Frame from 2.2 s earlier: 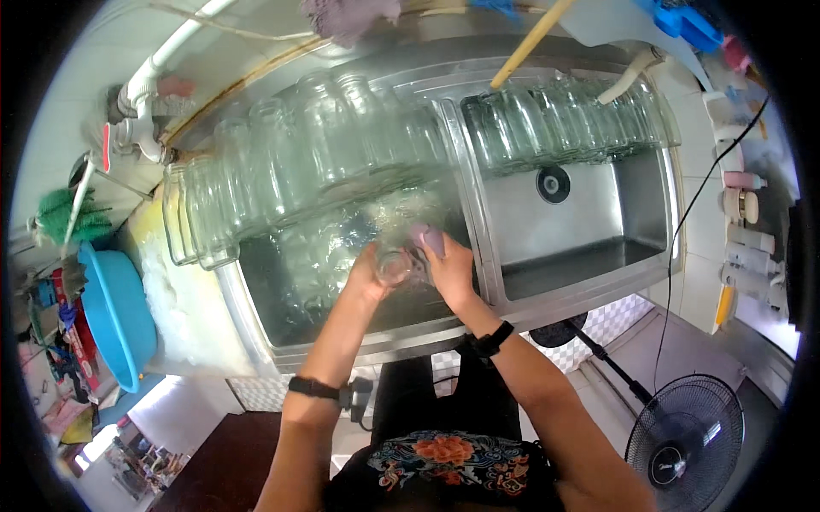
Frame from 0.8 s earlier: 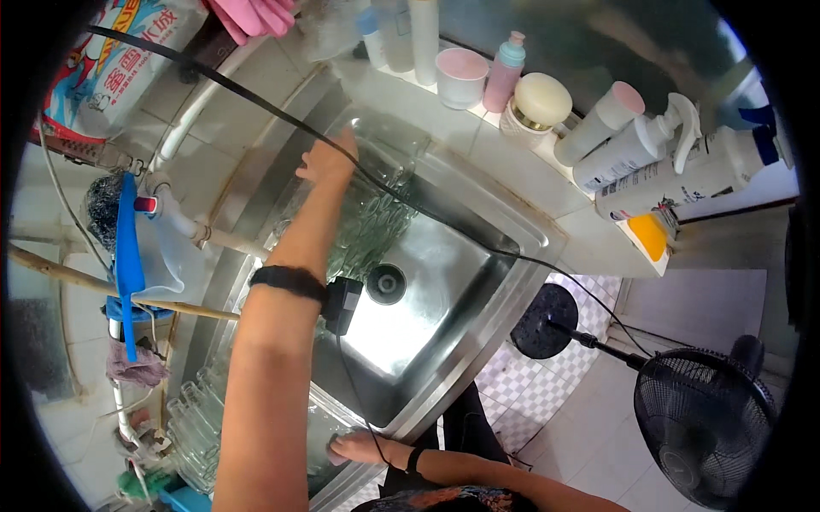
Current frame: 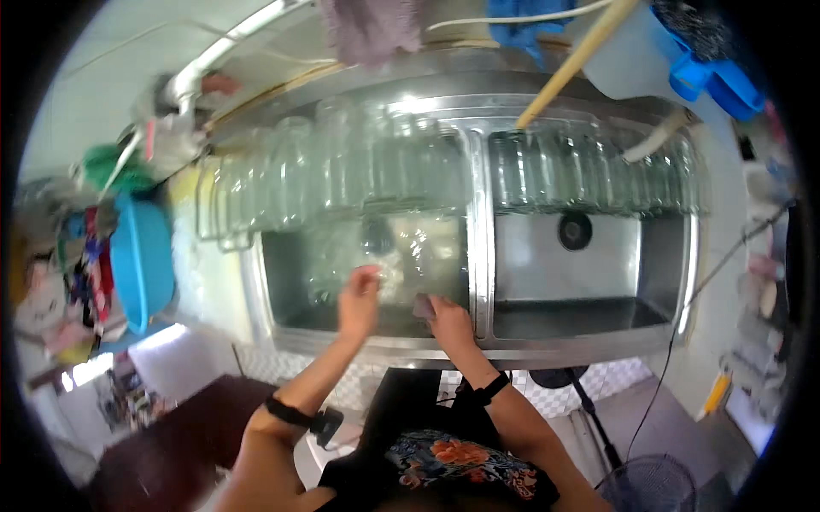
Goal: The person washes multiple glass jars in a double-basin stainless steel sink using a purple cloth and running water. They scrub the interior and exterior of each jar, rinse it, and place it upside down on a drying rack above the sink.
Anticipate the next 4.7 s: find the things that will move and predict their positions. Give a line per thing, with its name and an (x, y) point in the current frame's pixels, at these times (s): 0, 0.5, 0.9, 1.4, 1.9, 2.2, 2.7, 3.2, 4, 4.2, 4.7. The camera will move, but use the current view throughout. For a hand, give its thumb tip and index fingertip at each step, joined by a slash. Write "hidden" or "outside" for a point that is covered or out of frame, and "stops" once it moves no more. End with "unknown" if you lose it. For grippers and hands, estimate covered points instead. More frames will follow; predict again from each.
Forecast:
purple cloth: (423, 307) hidden hidden hidden (442, 275) stops
clear glass jar: (689, 173) (689, 173) (689, 173) (696, 188) (539, 275) (391, 297) (383, 273) (395, 297) (316, 321) (320, 318) (333, 324)
left hand: (375, 280)/(376, 272) (371, 298)/(373, 296) (432, 305)/(434, 304) (469, 307)/(474, 305) (446, 294)/(453, 278) (343, 274)/(354, 270) (346, 249)/(361, 247) (376, 277)/(390, 284) (268, 258)/(292, 264) (273, 254)/(298, 255) (307, 295)/(326, 272)
right hand: (428, 312)/(431, 297) (667, 237)/(681, 232) (687, 198)/(697, 201) (690, 216)/(702, 219) (546, 326)/(571, 292) (409, 316)/(422, 290) (402, 285)/(409, 266) (433, 276)/(419, 279) (340, 350)/(356, 287) (343, 346)/(358, 285) (359, 340)/(388, 286)

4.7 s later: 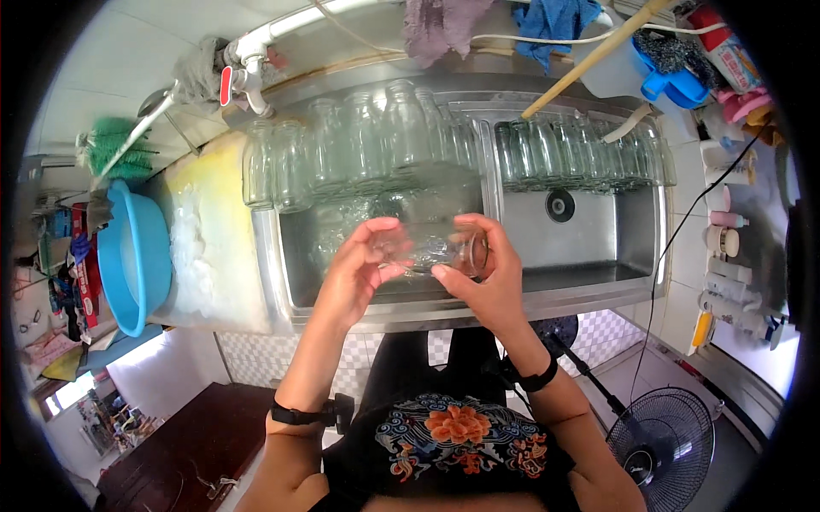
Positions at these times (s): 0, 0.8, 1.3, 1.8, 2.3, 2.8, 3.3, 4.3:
purple cloth: (452, 245) (452, 245) (452, 245) (452, 245) (452, 245) (437, 253) (427, 243) (421, 236)
clear glass jar: (433, 248) (505, 237) (665, 187) (660, 159) stops
clear glass jar: hidden hidden hidden hidden hidden (329, 252) (364, 249) (407, 241)
left hand: (379, 240)/(392, 221) (468, 183)/(467, 213) (491, 210)/(491, 218) (483, 223)/(484, 228) (398, 242)/(398, 246) (333, 268)/(343, 266) (384, 265)/(371, 262) (425, 251)/(419, 251)
right hand: (439, 271)/(459, 224) (550, 251)/(538, 229) (661, 207)/(666, 209) (655, 174)/(662, 177) (558, 217)/(557, 207) (422, 254)/(436, 241) (445, 235)/(433, 230) (419, 208)/(414, 213)

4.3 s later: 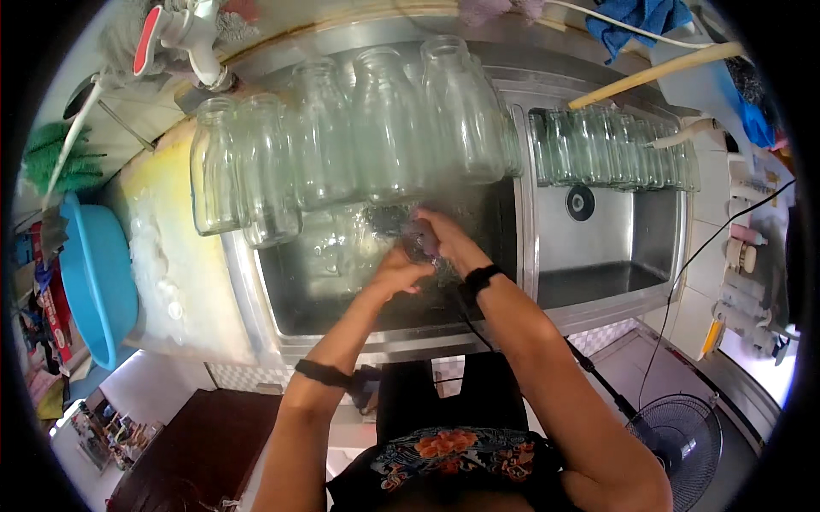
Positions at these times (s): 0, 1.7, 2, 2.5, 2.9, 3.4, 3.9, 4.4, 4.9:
purple cloth: (420, 239) (473, 289) (458, 281) (451, 285) (448, 286) (454, 282) (459, 279) (444, 253) (420, 236)
clear glass jar: (407, 250) (414, 252) (536, 243) (667, 132) (663, 142) hidden hidden hidden hidden
clear glass jar: hidden hidden hidden hidden hidden hidden (318, 251) (322, 249) (414, 245)
left hand: (430, 261)/(421, 260) (411, 223)/(434, 238) (552, 196)/(562, 219) (688, 113)/(670, 106) (686, 129)/(665, 110) (694, 213)/(689, 200) (327, 272)/(334, 274) (329, 250)/(333, 261) (421, 265)/(410, 259)
right hand: (416, 207)/(410, 212) (485, 293)/(481, 284) (472, 293)/(472, 289) (462, 290)/(467, 288) (458, 292)/(466, 293) (467, 292)/(473, 292) (467, 265)/(461, 264) (464, 249)/(448, 237) (414, 224)/(412, 224)

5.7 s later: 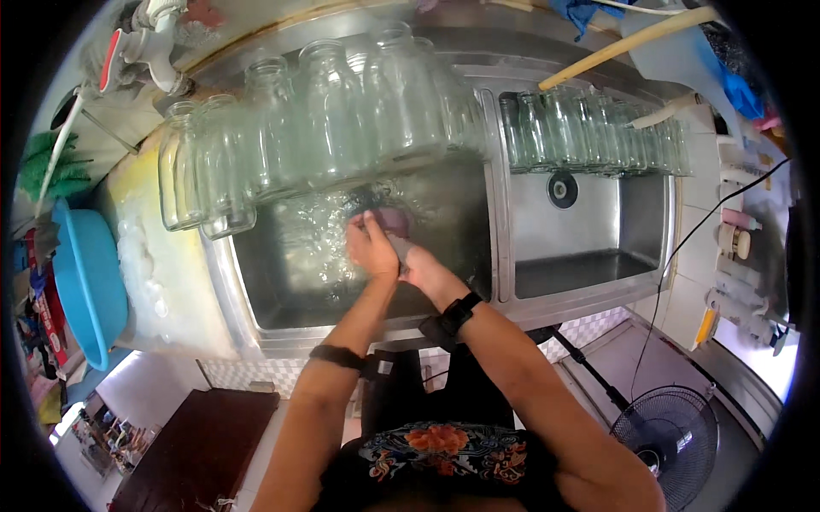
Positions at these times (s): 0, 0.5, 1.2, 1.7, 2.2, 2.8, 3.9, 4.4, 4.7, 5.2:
purple cloth: (391, 228) (395, 253) (444, 279) (446, 277) hidden hidden (376, 235) (413, 238) (413, 232) (403, 248)
clear glass jar: (384, 238) (394, 234) (404, 254) (473, 245) (571, 116) (567, 129) hidden hidden hidden hidden
clear glass jar: hidden hidden hidden hidden hidden hidden (377, 258) (403, 245) (405, 233) (399, 232)
left hand: (376, 213)/(368, 219) (378, 214)/(396, 222) (405, 218)/(422, 230) (469, 186)/(481, 203) (574, 75)/(550, 87) (587, 99)/(548, 85) (391, 273)/(367, 246) (421, 268)/(401, 248) (417, 227)/(400, 230) (403, 204)/(407, 210)
right hand: (386, 230)/(378, 234) (396, 266)/(398, 235) (455, 285)/(463, 284) (456, 285)/(455, 280) (449, 284)/(452, 280) (453, 285)/(457, 281) (370, 242)/(379, 220) (415, 215)/(408, 217) (425, 209)/(414, 208) (396, 260)/(392, 255)

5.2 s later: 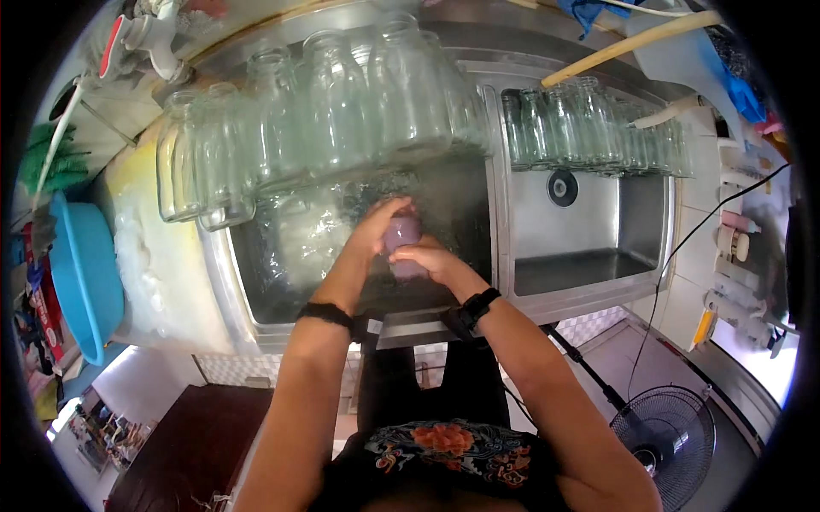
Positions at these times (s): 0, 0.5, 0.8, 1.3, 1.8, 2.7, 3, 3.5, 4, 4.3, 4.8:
purple cloth: (404, 243) (410, 247) (434, 229) (434, 287) (434, 282) (436, 288) (431, 286) (439, 263) (444, 236) (371, 223) (406, 234)
clear glass jar: (400, 228) (402, 226) (399, 241) (401, 257) (642, 136) (596, 128) (606, 131) hidden hidden hidden hidden
clear glass jar: hidden hidden hidden hidden hidden hidden hidden hidden (315, 215) (368, 245) (394, 240)
left hand: (404, 199)/(408, 206) (397, 190)/(412, 201) (383, 218)/(402, 219) (398, 219)/(420, 233) (662, 96)/(637, 96) (619, 86)/(582, 61) (637, 88)/(602, 70) (333, 223)/(336, 223) (302, 200)/(313, 203) (391, 256)/(375, 249) (412, 262)/(400, 254)
right hand: (396, 255)/(392, 250) (419, 252)/(416, 217) (444, 231)/(444, 213) (450, 285)/(444, 274) (441, 284)/(445, 279) (447, 286)/(448, 279) (446, 286)/(446, 280) (449, 269)/(449, 249) (463, 234)/(451, 222) (374, 225)/(379, 210) (403, 207)/(402, 208)

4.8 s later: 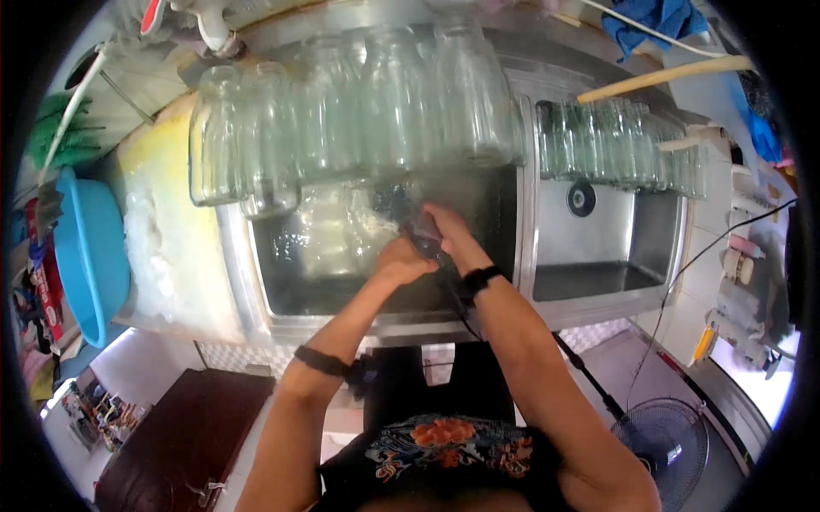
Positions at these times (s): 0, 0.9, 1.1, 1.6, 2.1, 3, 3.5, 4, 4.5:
purple cloth: (424, 233) (426, 228) (414, 247) (459, 259) (459, 287) (434, 289) (442, 289) (453, 278) (463, 266)
clear glass jar: (413, 239) (417, 224) (404, 232) (411, 253) (435, 252) (693, 159) (693, 166) (735, 195) hidden
left hand: (430, 261)/(418, 253) (414, 194)/(410, 208) (397, 199)/(413, 211) (399, 223)/(419, 232) (427, 232)/(448, 240) (706, 131)/(696, 136) (710, 144)/(700, 138) (704, 238)/(700, 229) (328, 223)/(332, 228)
right hand: (423, 207)/(421, 207) (421, 253)/(428, 230) (424, 258)/(413, 227) (474, 266)/(476, 254) (471, 292)/(467, 286) (443, 286)/(445, 284) (450, 288)/(453, 287) (454, 296)/(446, 294) (467, 269)/(472, 250)

